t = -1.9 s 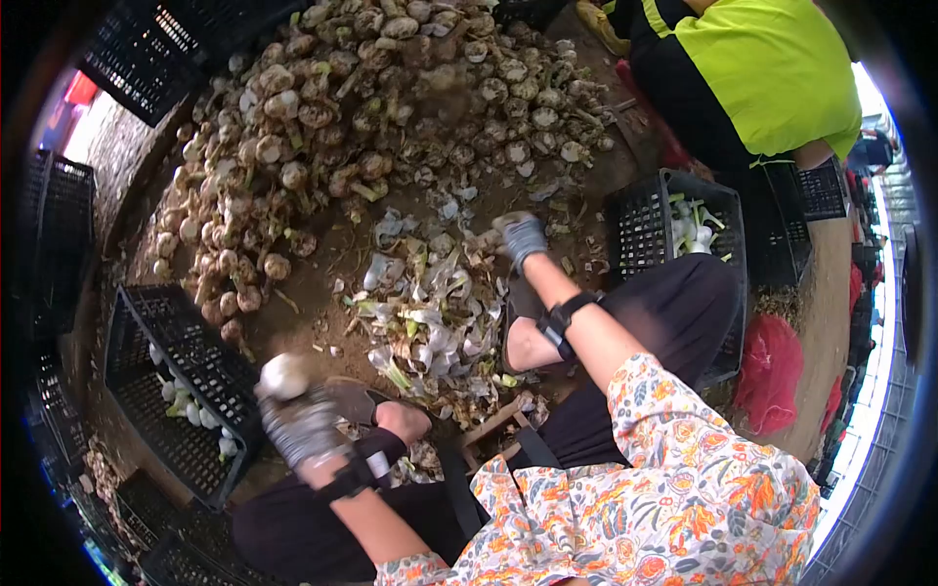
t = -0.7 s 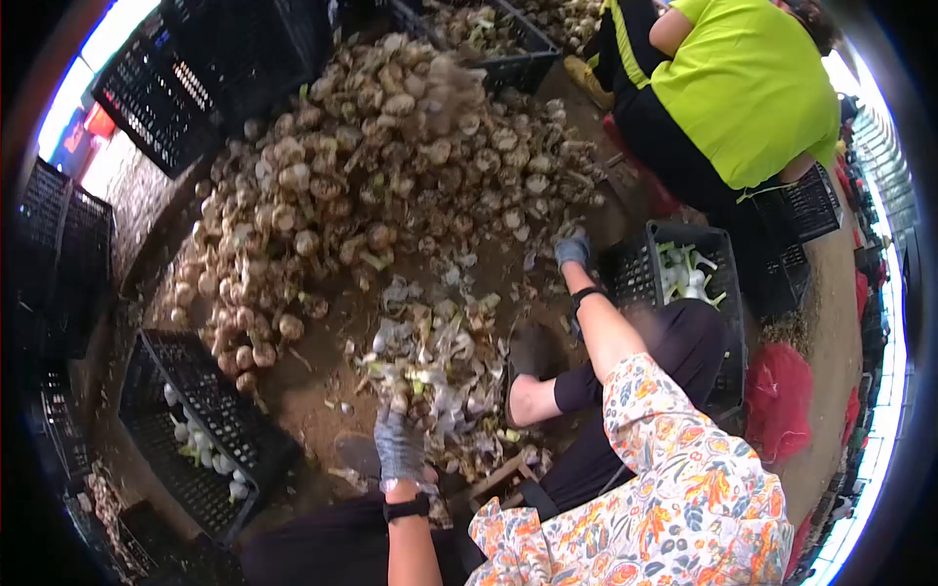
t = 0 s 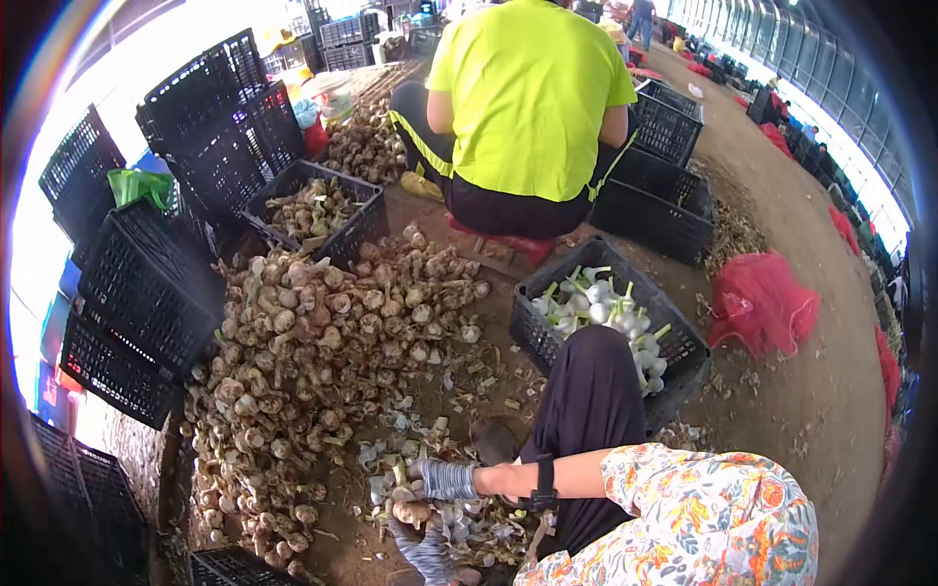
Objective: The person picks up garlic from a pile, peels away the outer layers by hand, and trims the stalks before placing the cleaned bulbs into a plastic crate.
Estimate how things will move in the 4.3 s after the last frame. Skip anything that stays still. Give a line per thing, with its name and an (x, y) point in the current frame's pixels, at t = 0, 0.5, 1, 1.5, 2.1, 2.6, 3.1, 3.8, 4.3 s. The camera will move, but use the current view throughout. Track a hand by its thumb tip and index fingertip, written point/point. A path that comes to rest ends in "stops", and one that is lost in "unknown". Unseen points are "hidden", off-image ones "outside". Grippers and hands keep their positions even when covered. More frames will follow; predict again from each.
garlic bulb with green stalk: (409, 505) (401, 514) (400, 523) (398, 528) (407, 528) (394, 544) (400, 537) stops
left hand: (433, 514)/(392, 498) (406, 525)/(390, 510) (382, 535)/(389, 520) (376, 533)/(403, 519) (382, 534)/(400, 518) (367, 542)/(384, 524) (385, 540)/(387, 526) (402, 548)/(393, 539) (389, 547)/(370, 532)
right hand: (398, 495)/(399, 489) (412, 502)/(395, 493) (427, 533)/(398, 513) (406, 520)/(397, 507) (411, 519)/(400, 512) (414, 532)/(401, 521) (410, 520)/(395, 513) (409, 489)/(402, 491) (412, 516)/(396, 503)

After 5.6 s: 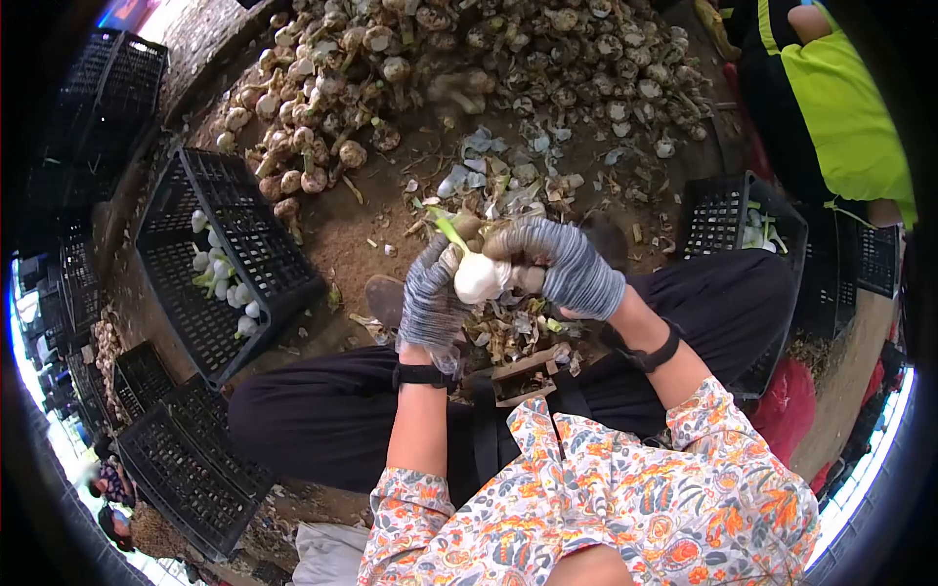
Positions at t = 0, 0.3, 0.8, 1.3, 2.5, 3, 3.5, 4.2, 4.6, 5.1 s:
garlic bulb with green stalk: (478, 277) (459, 257) (232, 293) hidden hidden hidden hidden hidden hidden hidden
garlic bulb with green stalk: hidden hidden hidden (437, 103) (463, 236) (493, 243) (448, 239) (453, 228) (453, 228) (216, 260)
left hand: (453, 253)/(464, 224) (437, 251)/(455, 231) (224, 318)/(239, 271) (396, 216)/(378, 200) (437, 230)/(466, 225) (499, 255)/(482, 228) (401, 245)/(426, 215) (419, 233)/(430, 227) (414, 234)/(420, 224) (232, 299)/(240, 265)
right hand: (521, 262)/(506, 243) (555, 295)/(530, 285) (502, 171)/(510, 152) (463, 100)/(466, 90) (508, 234)/(503, 214) (524, 239)/(516, 218) (538, 256)/(528, 252) (510, 209)/(499, 181) (486, 216)/(490, 191) (519, 210)/(526, 203)

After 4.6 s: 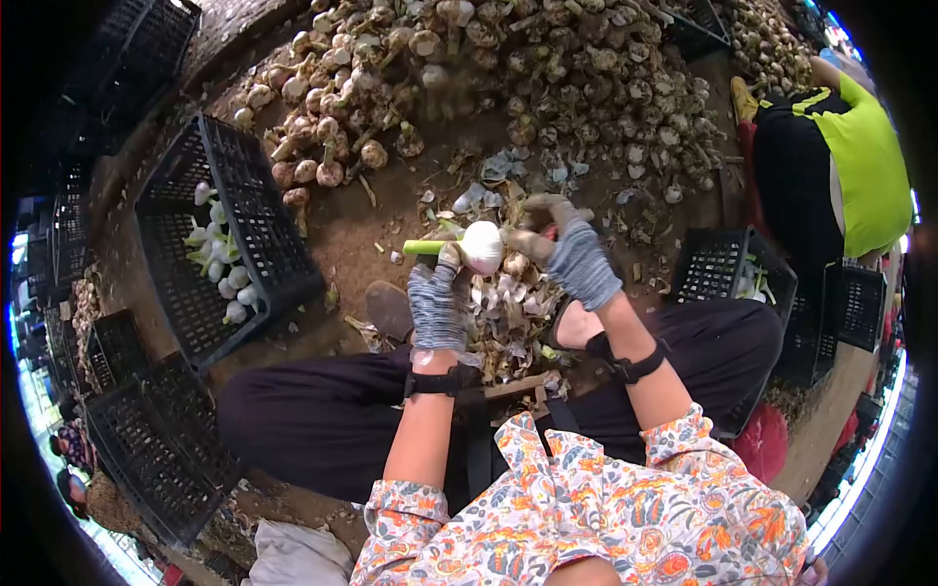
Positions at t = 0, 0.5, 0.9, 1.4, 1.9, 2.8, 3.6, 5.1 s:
garlic bulb with green stalk: (481, 246) (231, 238) hidden hidden hidden hidden hidden hidden
garlic bulb with green stalk: (516, 265) (516, 265) (509, 259) (509, 266) (511, 265) (513, 276) (504, 279) (224, 266)
left hand: (442, 246)/(448, 237) (242, 282)/(255, 248) (425, 240)/(426, 227) (514, 277)/(500, 239) (517, 278)/(502, 240) (526, 300)/(492, 261) (508, 274)/(503, 255) (228, 294)/(257, 246)
right hand: (517, 239)/(523, 216) (536, 237)/(541, 231) (516, 247)/(529, 238) (536, 249)/(533, 231) (540, 266)/(531, 239) (545, 288)/(535, 276) (557, 272)/(539, 265) (528, 177)/(542, 169)

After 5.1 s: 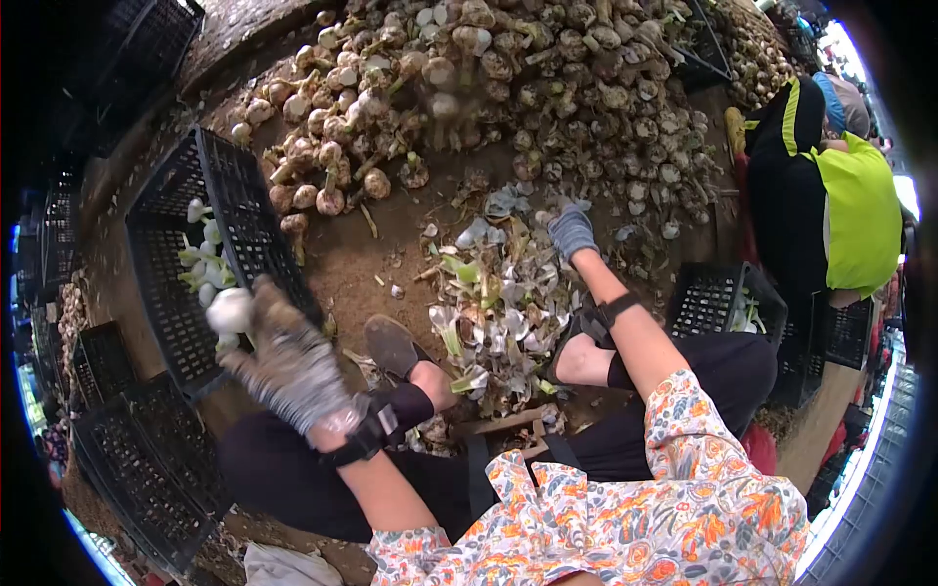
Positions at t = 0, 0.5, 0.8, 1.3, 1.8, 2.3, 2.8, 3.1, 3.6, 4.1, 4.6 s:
garlic bulb with pale stalk: (526, 166) (526, 164) (483, 241) (491, 290) (481, 324) (502, 319) (499, 344) (526, 289) (528, 337) (458, 275) (213, 281)
left hand: (234, 340)/(264, 290) (379, 267)/(402, 254) (503, 281)/(456, 235) (513, 310)/(473, 250) (445, 280)/(478, 288) (515, 314)/(494, 283) (467, 298)/(514, 298) (510, 308)/(492, 282) (506, 322)/(511, 300) (446, 288)/(454, 274) (240, 331)/(254, 288)
right hand: (535, 216)/(548, 207) (533, 168)/(543, 166) (504, 228)/(508, 239) (522, 294)/(513, 275) (519, 343)/(512, 318) (542, 336)/(528, 311) (565, 335)/(542, 318) (548, 333)/(544, 304) (585, 295)/(540, 288) (581, 349)/(559, 346) (495, 215)/(489, 201)

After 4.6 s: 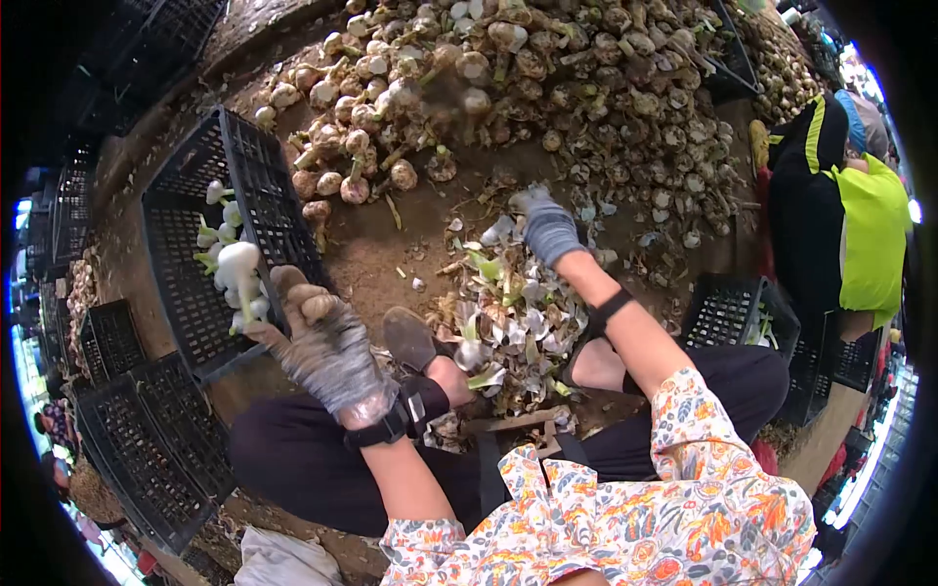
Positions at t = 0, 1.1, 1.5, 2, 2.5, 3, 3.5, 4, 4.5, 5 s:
garlic bulb with green stalk: hidden (510, 269) (512, 307) (534, 300) (547, 313) (551, 309) (551, 309) (563, 317) (554, 305) (551, 308)
left hand: (263, 319)/(280, 275) (506, 284)/(503, 256) (484, 281)/(503, 288) (543, 315)/(524, 264) (537, 318)/(535, 271) (542, 308)/(533, 283) (548, 310)/(533, 283) (553, 323)/(548, 287) (529, 305)/(525, 289) (534, 307)/(532, 287)
right hand: (524, 214)/(518, 200) (543, 262)/(535, 246) (553, 315)/(541, 300) (564, 320)/(559, 289) (605, 269)/(597, 268) (585, 301)/(572, 292) (581, 314)/(578, 294) (601, 297)/(593, 283) (595, 299)/(589, 292) (566, 296)/(569, 278)

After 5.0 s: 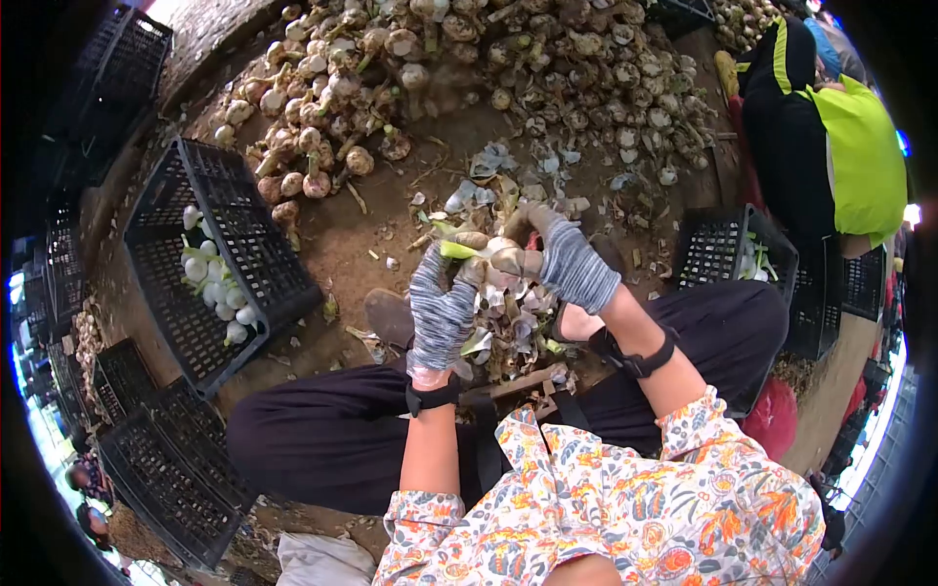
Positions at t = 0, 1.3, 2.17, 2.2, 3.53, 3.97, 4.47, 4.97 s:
garlic bulb with green stalk: (500, 259) (201, 282) hidden hidden hidden hidden hidden hidden
garlic bulb with green stalk: hidden hidden (400, 228) (401, 227) (415, 232) (440, 266) (468, 256) (459, 247)
left hand: (477, 260)/(475, 240) (260, 293)/(276, 254) (404, 233)/(397, 222) (406, 241)/(399, 231) (398, 238)/(394, 208) (414, 234)/(403, 243) (463, 255)/(454, 245) (446, 241)/(445, 237)
right hand: (515, 244)/(518, 227) (465, 203)/(466, 240) (410, 214)/(418, 240) (406, 219)/(417, 242) (444, 228)/(441, 226) (478, 275)/(467, 255) (499, 264)/(482, 260) (486, 257)/(477, 223)

